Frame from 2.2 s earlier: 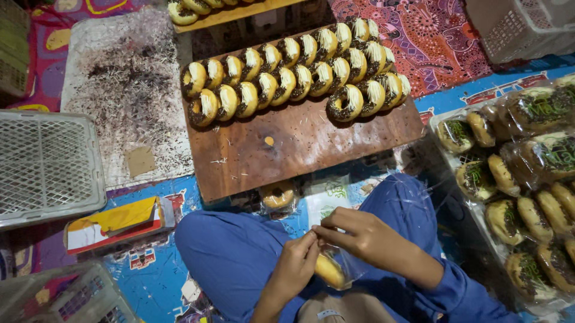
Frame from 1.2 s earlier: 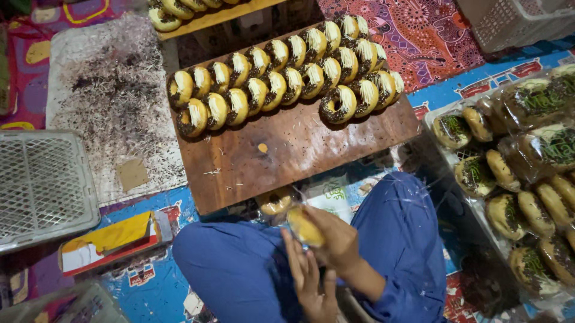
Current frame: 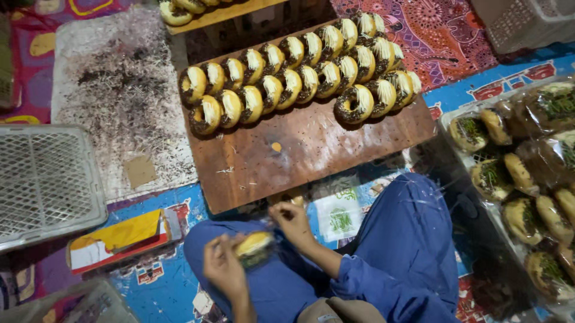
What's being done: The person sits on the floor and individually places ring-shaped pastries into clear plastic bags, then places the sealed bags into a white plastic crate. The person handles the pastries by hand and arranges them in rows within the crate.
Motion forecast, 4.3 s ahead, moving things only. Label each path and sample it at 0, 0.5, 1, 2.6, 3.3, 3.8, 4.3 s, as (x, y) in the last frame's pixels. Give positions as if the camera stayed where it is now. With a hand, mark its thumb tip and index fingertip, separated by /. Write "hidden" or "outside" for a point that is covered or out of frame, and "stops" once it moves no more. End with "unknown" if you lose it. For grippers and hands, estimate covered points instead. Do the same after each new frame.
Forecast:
bagged ring pastry: (254, 249) (247, 276) (230, 253) outside outside outside outside
bagged ring pastry: (290, 199) (290, 199) (290, 199) (290, 199) (302, 210) (368, 244) outside
left hand: (224, 240)/(225, 240) (207, 258)/(207, 259) (213, 266)/(214, 273) (395, 218)/(388, 207) (337, 217)/(316, 196) (402, 215)/(399, 205) (416, 223)/(409, 208)
right hand: (268, 212)/(269, 215) (244, 242)/(248, 242) (262, 248)/(263, 242) outside outside (448, 255)/(468, 213) outside

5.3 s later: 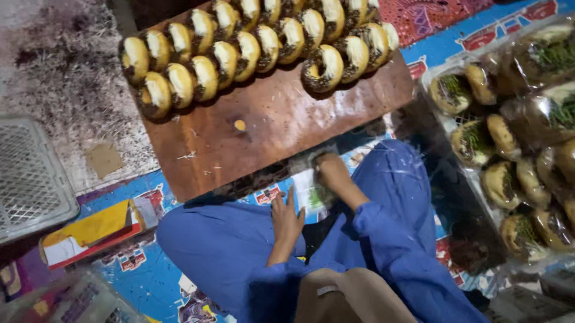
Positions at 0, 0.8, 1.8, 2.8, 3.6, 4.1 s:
chocolate and cheese ring pastry: (322, 69) (322, 69) (322, 69) (322, 69) (308, 132) (263, 178)
clear plastic bag with green logo: (316, 187) (317, 195) (314, 220) (335, 185) (221, 147) (245, 181)
left hand: (304, 210)/(289, 188) (308, 193)/(314, 199) (306, 214)/(313, 209) (304, 201)/(316, 167) (188, 162)/(206, 134) (234, 191)/(242, 162)
right hand: (320, 171)/(321, 165) (333, 188)/(333, 188) (328, 235)/(322, 223) (323, 220)/(319, 190) (295, 152)/(309, 92) (258, 214)/(274, 168)

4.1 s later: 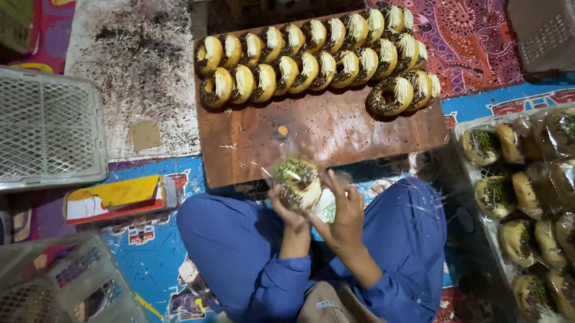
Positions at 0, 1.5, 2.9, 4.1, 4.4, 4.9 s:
chocolate and cheese ring pastry: (297, 183) (303, 239) (253, 228) (292, 191) stops
clear plastic bag with green logo: (293, 176) (300, 239) (254, 230) (292, 193) stops
clear plastic bag with green logo: hidden hidden hidden (364, 194) (373, 190) (278, 167)
left hand: (278, 184)/(289, 160) (295, 232)/(297, 225) (237, 232)/(235, 237) (388, 231)/(399, 212) (350, 208)/(349, 171) (254, 156)/(275, 152)
right hand: (301, 208)/(330, 167) (368, 194)/(369, 189) (289, 222)/(293, 228) (364, 220)/(363, 202) (355, 223)/(358, 186) (404, 118)/(421, 72)

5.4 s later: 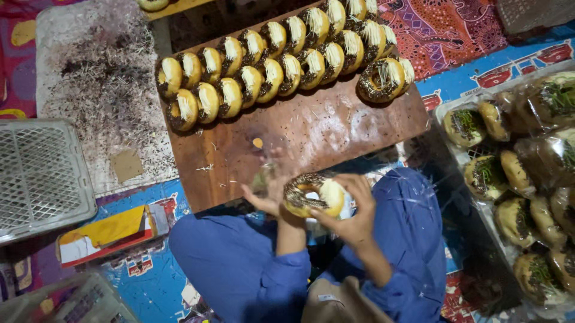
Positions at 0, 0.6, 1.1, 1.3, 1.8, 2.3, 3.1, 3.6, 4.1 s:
chocolate and cheese ring pastry: (314, 196) (284, 191) (330, 274) (335, 278) (330, 279) (312, 267) (248, 233) (297, 255) (274, 277)
clear plastic bag with green logo: (267, 178) (274, 195) (331, 280) (335, 285) (329, 285) (308, 274) (243, 238) (296, 260) (272, 272)
left hand: (242, 186)/(263, 159) (276, 205)/(299, 171) (315, 245)/(315, 235) (323, 253)/(329, 246) (320, 268)/(315, 269) (299, 243)/(315, 233) (240, 240)/(237, 219) (276, 230)/(283, 220) (239, 247)/(250, 252)
right hand: (316, 208)/(334, 180) (311, 222)/(316, 206) (325, 263)/(315, 251) (325, 257)/(324, 242) (340, 262)/(335, 248) (332, 265)/(319, 250) (383, 206)/(384, 202) (308, 224)/(294, 219) (279, 230)/(279, 238)

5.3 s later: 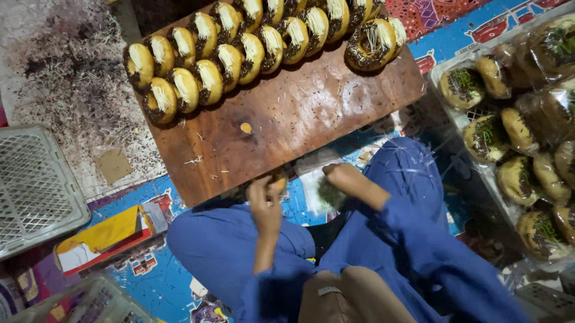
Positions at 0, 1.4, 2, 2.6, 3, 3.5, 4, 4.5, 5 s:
chocolate and cheese ring pastry: (370, 45) (372, 43) (306, 176) (277, 186) (313, 218) (331, 257) (229, 223) (286, 248) (239, 229)
clear plastic bag with green logo: hidden (247, 163) (259, 153) (269, 178) (312, 212) (333, 256) (228, 222) (287, 251) (241, 230)
left hand: (277, 187)/(263, 177) (229, 154)/(234, 151) (239, 164)/(243, 143) (267, 180)/(276, 158) (286, 197)/(269, 177) (314, 226)/(314, 229) (222, 234)/(213, 209) (253, 226)/(260, 216) (224, 237)/(222, 245)
right hand: (332, 179)/(330, 176) (377, 75)/(377, 3) (300, 196)/(329, 142) (291, 213)/(299, 161) (318, 223)/(305, 219) (324, 248)/(303, 230) (387, 168)/(392, 153) (287, 217)/(278, 220) (265, 221)/(266, 226)

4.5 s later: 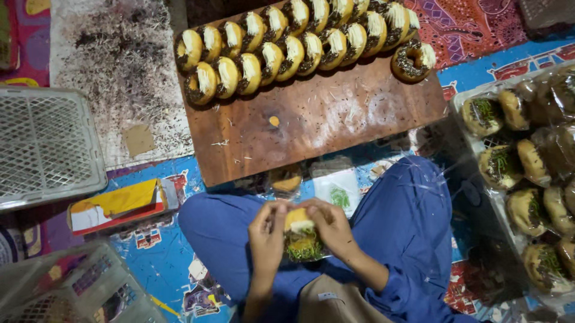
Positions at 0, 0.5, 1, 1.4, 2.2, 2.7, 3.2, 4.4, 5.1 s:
chocolate and cheese ring pastry: (304, 235) (253, 216) (282, 179) (284, 183) stops
chocolate and cheese ring pastry: (413, 61) (413, 61) (413, 61) (413, 61) (413, 61) (379, 110) (308, 185) (339, 242) (310, 205)
clear plastic bag with green logo: (304, 239) (255, 218) (283, 182) stops
clear plastic bag with green logo: hidden hidden (332, 191) (336, 192) (299, 148) (280, 139) (299, 179) (341, 247) (310, 206)
left hand: (276, 207)/(284, 201) (240, 220)/(236, 227) (264, 177)/(256, 172) (305, 184)/(297, 174) (286, 137)/(295, 137) (253, 140)/(272, 130) (276, 182)/(282, 151) (326, 234)/(323, 232) (306, 249)/(269, 231)
right hand: (309, 206)/(299, 209) (279, 213)/(278, 219) (342, 180)/(342, 174) (352, 193)/(350, 190) (392, 168)/(372, 133) (379, 130)/(410, 76) (323, 215)/(347, 153) (347, 238)/(335, 222) (308, 220)/(312, 195)

